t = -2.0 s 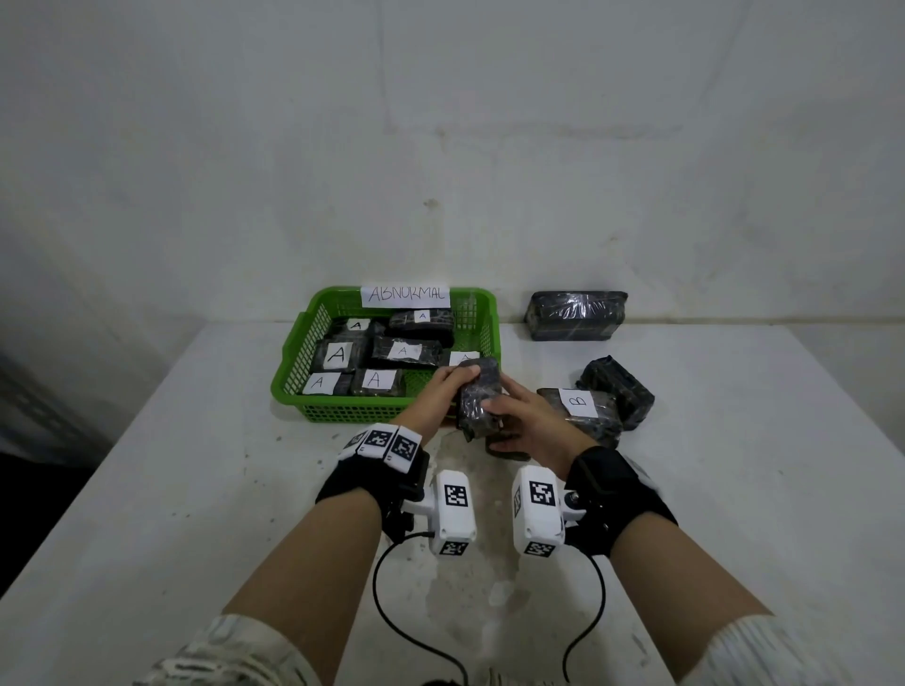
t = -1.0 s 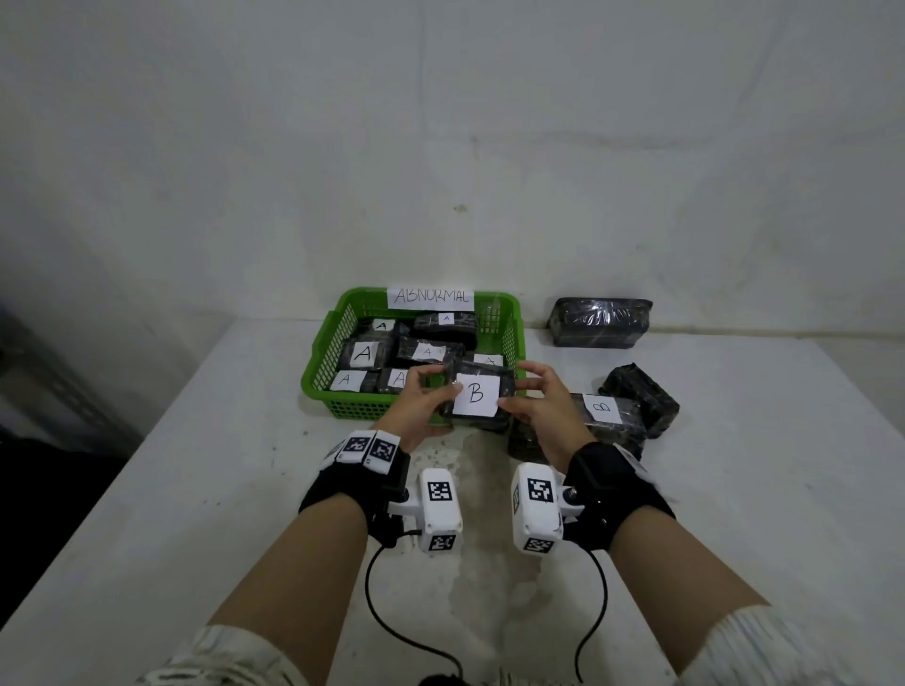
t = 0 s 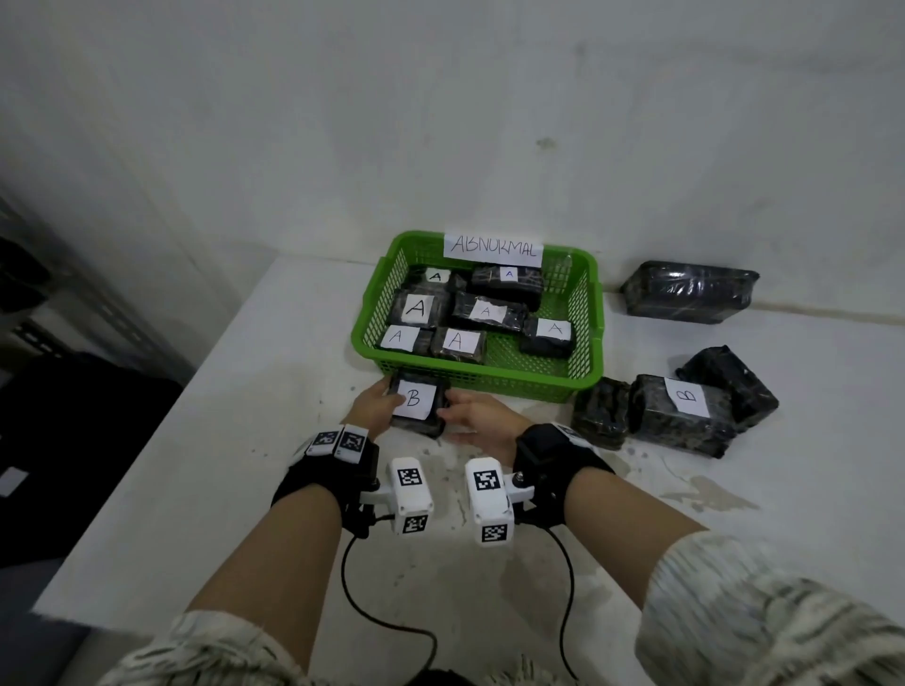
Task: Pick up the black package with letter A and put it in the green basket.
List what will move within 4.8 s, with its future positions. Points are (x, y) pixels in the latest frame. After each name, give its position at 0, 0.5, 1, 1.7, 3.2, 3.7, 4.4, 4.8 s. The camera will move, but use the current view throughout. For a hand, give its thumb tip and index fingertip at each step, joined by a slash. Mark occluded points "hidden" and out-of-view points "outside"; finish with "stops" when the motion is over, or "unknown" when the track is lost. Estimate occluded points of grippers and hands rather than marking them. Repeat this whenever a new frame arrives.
black package with red letter A: (602, 412) (602, 412) (604, 409) (644, 411) (594, 404) (595, 406) (593, 413) (600, 432)
left hand: (404, 401)/(402, 376) (464, 392)/(422, 372) (557, 398)/(561, 369) (598, 378)/(590, 358) (575, 400)/(560, 358) (571, 395)/(566, 360) (574, 407)/(548, 363) (587, 402)/(578, 367)
right hand: (442, 412)/(437, 398) (556, 411)/(558, 402) (578, 437)/(580, 399) (657, 365)/(651, 397) (614, 383)/(592, 385) (589, 407)/(591, 391) (597, 396)/(604, 402) (598, 395)/(582, 406)

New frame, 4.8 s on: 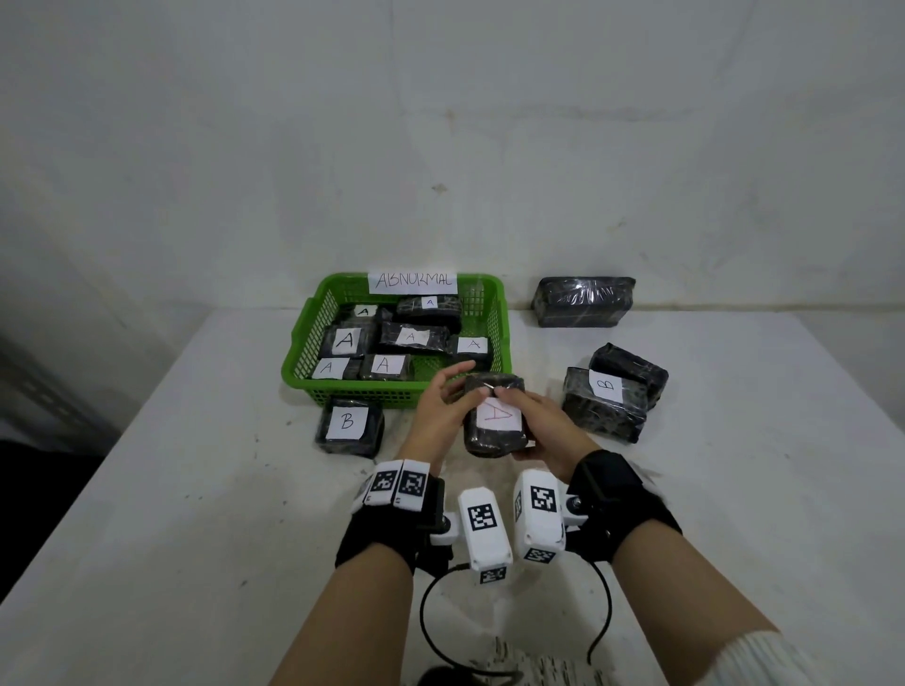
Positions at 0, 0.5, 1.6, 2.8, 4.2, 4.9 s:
black package with red letter A: (495, 414) (492, 403) (494, 397) (489, 407) (496, 397) (484, 394)
left hand: (487, 394)/(477, 366) (469, 386)/(473, 375) (482, 380)/(474, 363) (489, 386)/(478, 380) (487, 375)/(490, 375) (481, 388)/(467, 377)
right hand: (496, 387)/(488, 400) (519, 376)/(494, 381) (494, 397)/(498, 370) (497, 389)/(512, 393) (497, 391)/(491, 382) (516, 401)/(514, 386)

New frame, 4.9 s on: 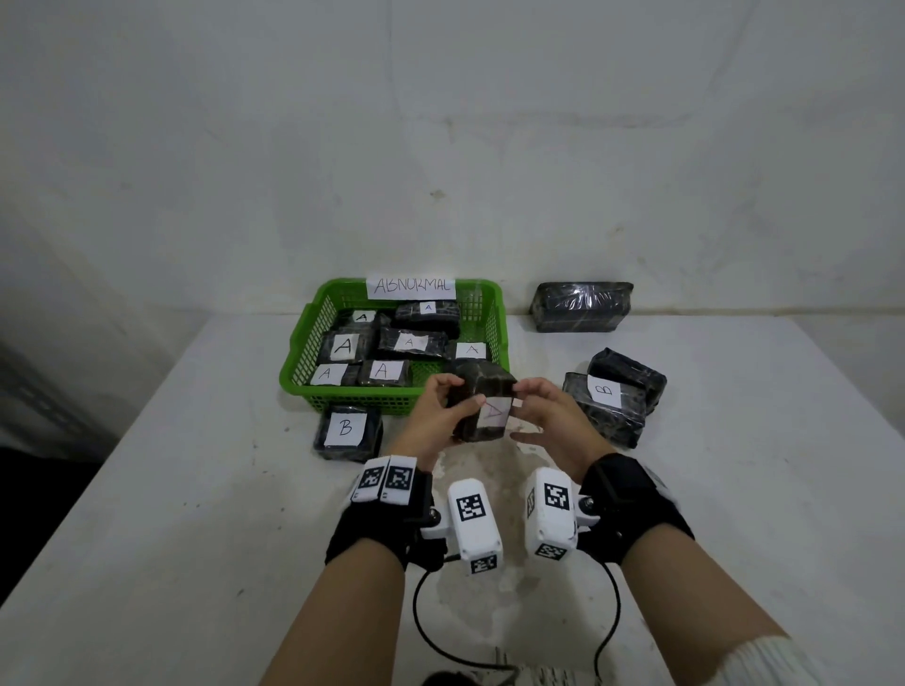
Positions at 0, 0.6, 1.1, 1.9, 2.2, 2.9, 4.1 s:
black package with red letter A: (482, 400) (504, 412) (502, 410) (467, 393) (465, 400) (474, 302) (462, 319)
left hand: (480, 395)/(465, 384) (499, 393)/(492, 389) (485, 385)/(485, 396) (445, 371)/(472, 371) (468, 366)/(480, 381) (395, 360)/(399, 375) (398, 373)/(387, 398)
right hand: (515, 408)/(512, 392) (501, 391)/(496, 384) (494, 415)/(503, 376) (493, 385)/(490, 376) (469, 377)/(463, 357) (472, 300)/(494, 297) (467, 312)/(481, 310)

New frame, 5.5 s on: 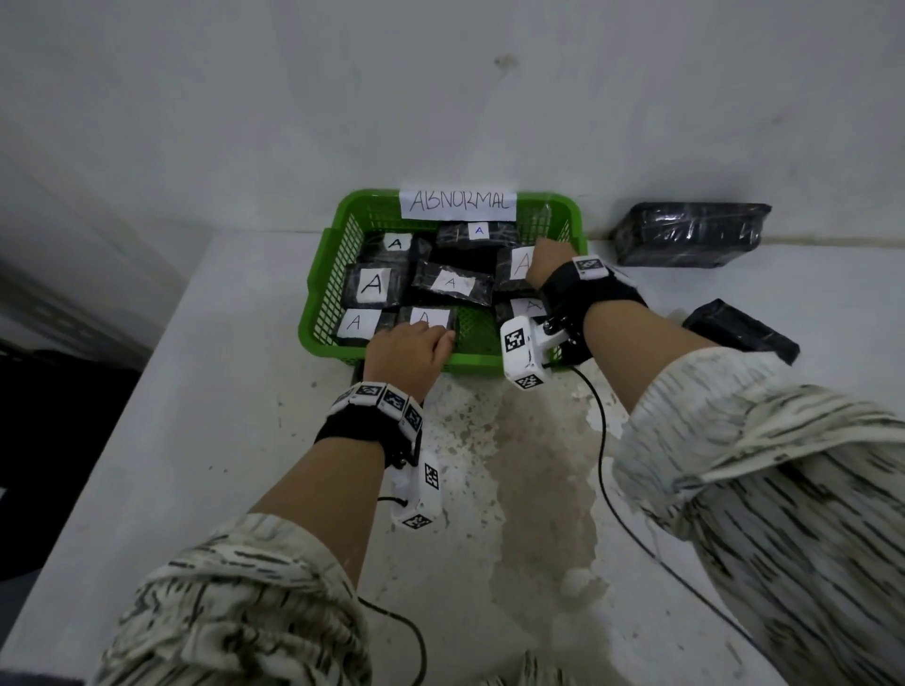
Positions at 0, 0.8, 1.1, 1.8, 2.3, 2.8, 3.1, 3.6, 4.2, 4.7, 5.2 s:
long black package labeled A: (741, 334) (741, 334) (741, 334) (741, 334) (708, 333) (707, 296) (627, 308) (579, 368) (587, 353) (577, 330) (575, 331)
left hand: (450, 329)/(437, 346) (453, 334)/(437, 347) (449, 332)/(437, 334) (602, 370)/(560, 332) (598, 381)/(558, 329) (606, 336)/(570, 324) (596, 276)/(569, 283) (569, 319)/(558, 296) (582, 345)/(564, 313) (560, 355)/(539, 317) (537, 311)/(557, 324)
right hand: (532, 275)/(538, 269) (535, 275)/(536, 276) (518, 285)/(523, 277) (751, 331)/(756, 303) (690, 343)/(726, 336) (701, 292)/(732, 285) (629, 334)/(657, 297) (581, 322)/(574, 315) (592, 335)/(599, 317) (574, 351)/(572, 338) (591, 351)/(615, 328)

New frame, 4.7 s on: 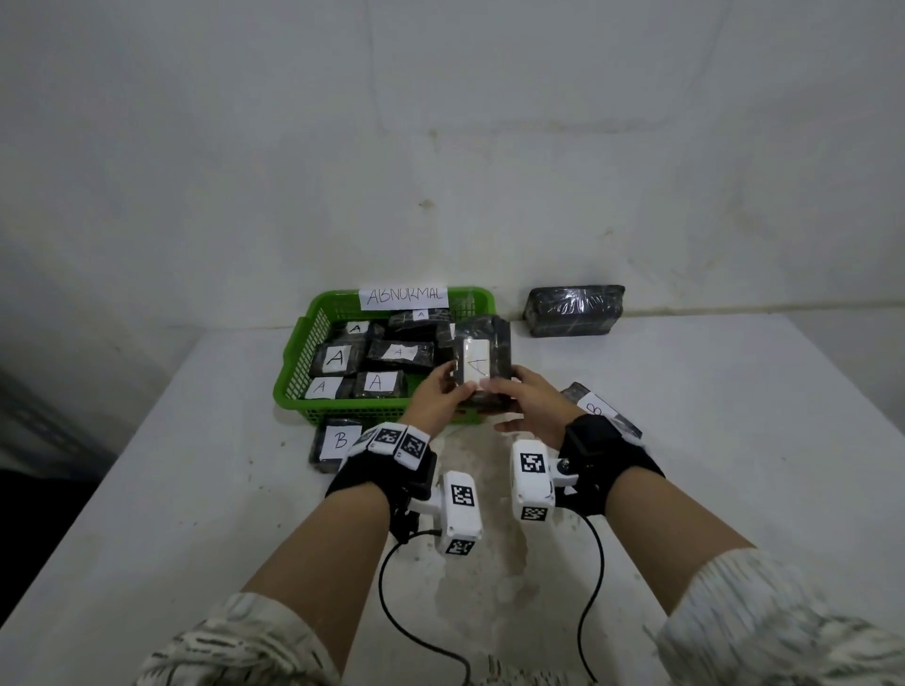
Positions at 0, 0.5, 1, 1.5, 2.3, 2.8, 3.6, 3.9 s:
long black package labeled A: (482, 365) (482, 367) (486, 373) (478, 374) (476, 396) (475, 398) (465, 394) (468, 389)
left hand: (473, 386)/(459, 363) (453, 354)/(473, 367) (456, 374)/(466, 365) (476, 382)/(468, 356) (466, 377)/(455, 361) (460, 371)/(446, 362) (459, 368)/(443, 359) (466, 379)/(446, 351)
right hand: (479, 378)/(483, 375) (492, 377)/(510, 363) (484, 377)/(484, 356) (479, 398)/(491, 358) (478, 377)/(479, 383) (484, 362)/(473, 373) (470, 397)/(470, 376) (475, 393)/(475, 377)

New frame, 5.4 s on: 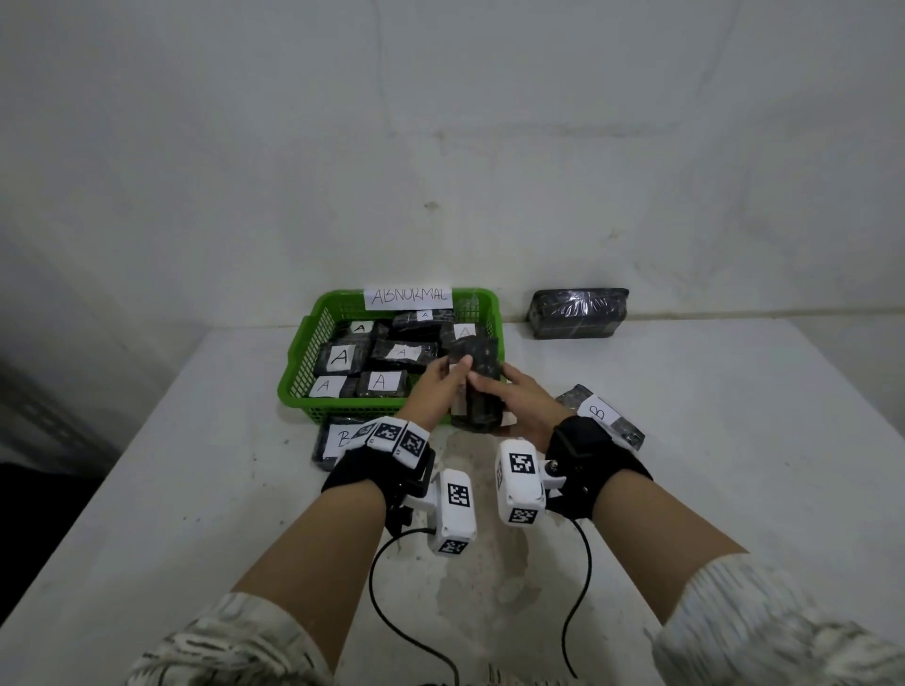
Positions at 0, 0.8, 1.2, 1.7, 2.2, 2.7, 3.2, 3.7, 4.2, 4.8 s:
long black package labeled A: (477, 383) (461, 379) (457, 377) (466, 377) (457, 380) (478, 385) (470, 375) (466, 375) (468, 369) (480, 398)
left hand: (467, 357)/(462, 357) (461, 373)/(453, 364) (459, 377)/(436, 350) (454, 354)/(474, 381) (458, 370)/(462, 377) (458, 370)/(453, 387) (455, 365)/(461, 370) (460, 371)/(458, 372) (459, 371)/(450, 353) (457, 368)/(447, 351)
right hand: (469, 371)/(470, 368) (467, 381)/(459, 368) (460, 390)/(458, 364) (465, 364)/(467, 353) (459, 385)/(460, 352) (492, 371)/(487, 370) (473, 360)/(475, 374) (465, 374)/(473, 369) (482, 337)/(471, 361) (471, 365)/(474, 355)

